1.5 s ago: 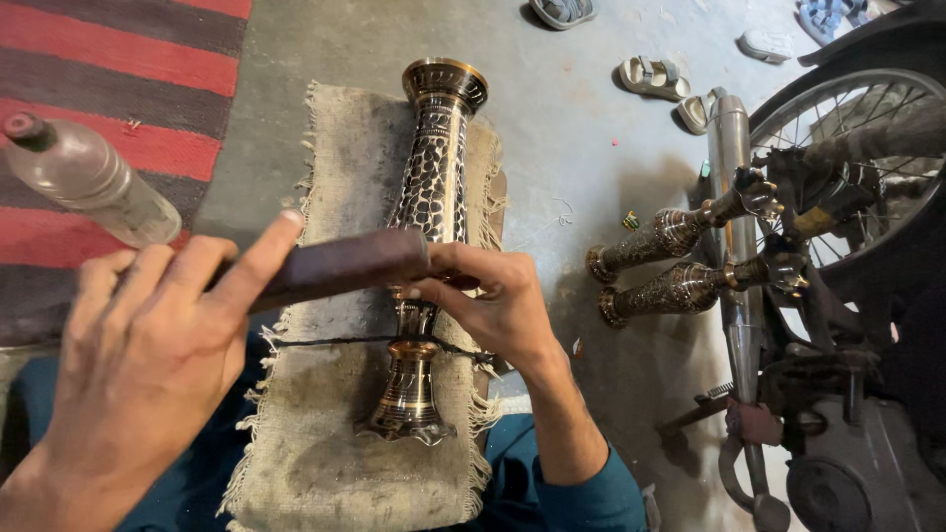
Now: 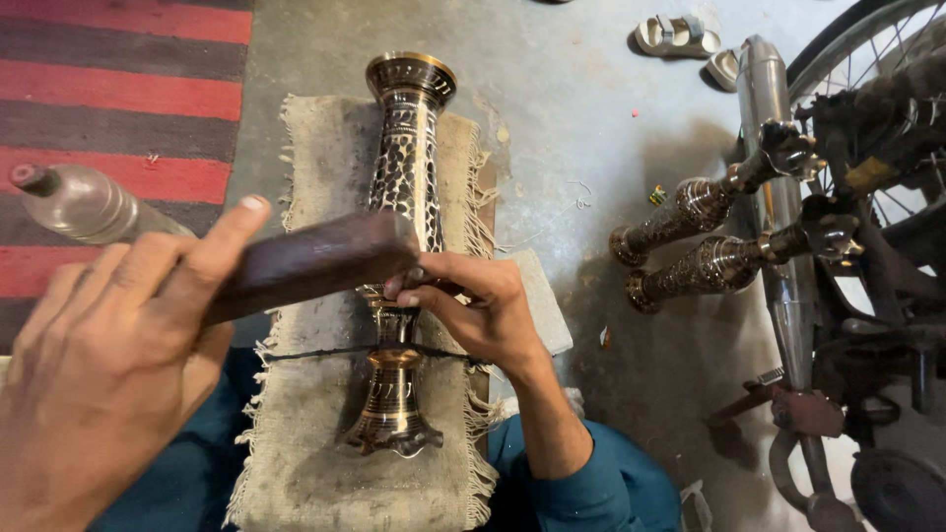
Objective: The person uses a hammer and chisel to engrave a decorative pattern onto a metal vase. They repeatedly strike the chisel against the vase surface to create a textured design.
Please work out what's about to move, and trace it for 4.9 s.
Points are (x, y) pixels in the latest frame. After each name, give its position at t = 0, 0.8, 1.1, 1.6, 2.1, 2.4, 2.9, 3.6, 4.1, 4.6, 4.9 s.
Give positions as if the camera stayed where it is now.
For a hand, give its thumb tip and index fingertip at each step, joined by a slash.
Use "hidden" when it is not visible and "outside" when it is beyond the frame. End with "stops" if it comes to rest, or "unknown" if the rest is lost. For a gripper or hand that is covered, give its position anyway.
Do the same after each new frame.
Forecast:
dark wooden mallet stick: (229, 284) (241, 267) (260, 261) (206, 312) (182, 376) (182, 376) (182, 376) (234, 321) (196, 292) (213, 288) (190, 288)
small metal chisel: (409, 279) hidden hidden (545, 294) (508, 416) (575, 428) (356, 292) (360, 282) (359, 284) (372, 283) (377, 283)
left hand: (217, 310)/(262, 206) (216, 285)/(281, 208) (256, 272)/(327, 172) (216, 355)/(214, 261) (435, 474)/(444, 430) (423, 473)/(439, 451) (311, 417)/(300, 406) (247, 375)/(218, 327) (199, 343)/(196, 226) (199, 331)/(215, 226) (195, 319)/(217, 215)
right hand: (406, 295)/(399, 275) (416, 296)/(410, 280) (422, 302)/(420, 279) (551, 303)/(553, 287) (513, 414)/(521, 393) (579, 428)/(598, 400) (363, 312)/(353, 278) (366, 299)/(350, 265) (366, 301)/(350, 266) (376, 302)/(363, 269) (384, 304)/(372, 274)

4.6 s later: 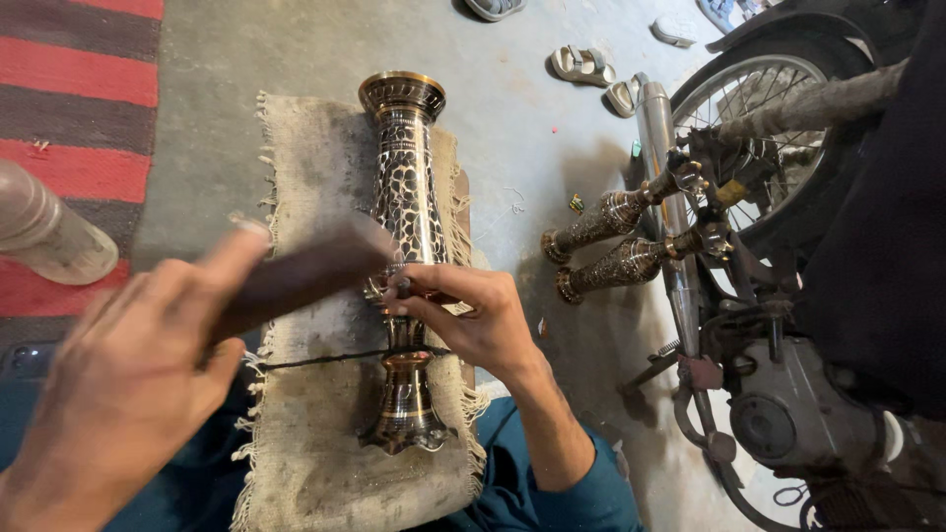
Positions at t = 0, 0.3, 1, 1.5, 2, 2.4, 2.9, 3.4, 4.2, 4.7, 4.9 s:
dark wooden mallet stick: (248, 299) (232, 299) (240, 286) (255, 274) (259, 276) (272, 265) (261, 269) (264, 258) (218, 240) (214, 355) (190, 373)
small metal chisel: (401, 288) (405, 288) (414, 288) (421, 288) (428, 289) (433, 290) hidden hidden (457, 284) (509, 319) (504, 335)
left hand: (224, 343)/(259, 237) (226, 331)/(271, 227) (234, 314)/(284, 208) (249, 313)/(302, 208) (268, 294)/(335, 218) (274, 292)/(347, 209) (295, 289)/(363, 211) (315, 273)/(396, 206) (255, 256)/(335, 192) (288, 365)/(272, 291) (471, 463)/(484, 426)
right hand: (403, 306)/(394, 276) (408, 307)/(400, 280) (416, 301)/(408, 277) (419, 303)/(413, 286) (424, 304)/(420, 289) (426, 305)/(425, 292) (435, 305)/(433, 293) (432, 307)/(430, 296) (460, 291)/(464, 279) (519, 317)/(521, 301) (513, 334)/(516, 318)

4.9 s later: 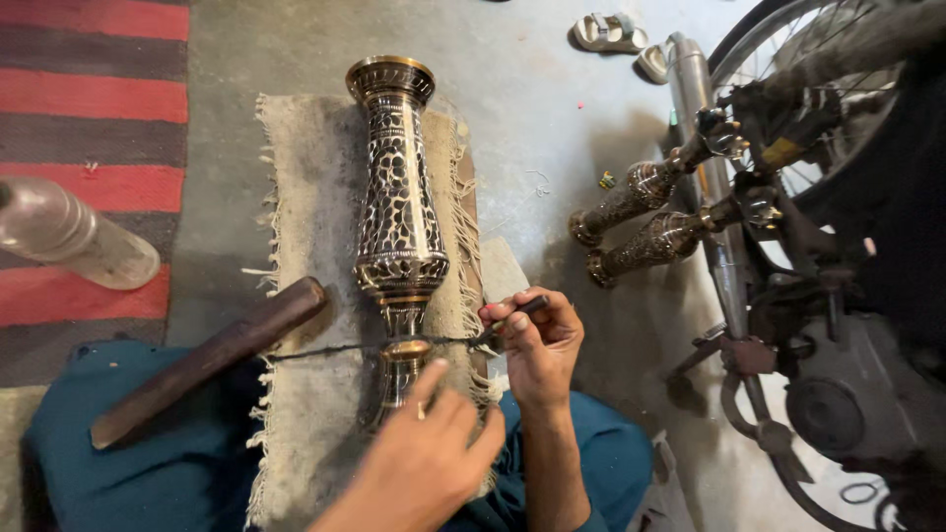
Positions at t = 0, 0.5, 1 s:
small metal chisel: (510, 318) (499, 297) (350, 260)
engraved black and brass vase: (399, 244) (398, 240) (376, 225)
left hand: (476, 451)/(489, 413) (431, 432)/(451, 421) (232, 389)/(220, 357)
right hand: (519, 316)/(522, 299) (494, 299)/(498, 281) (361, 280)/(346, 247)

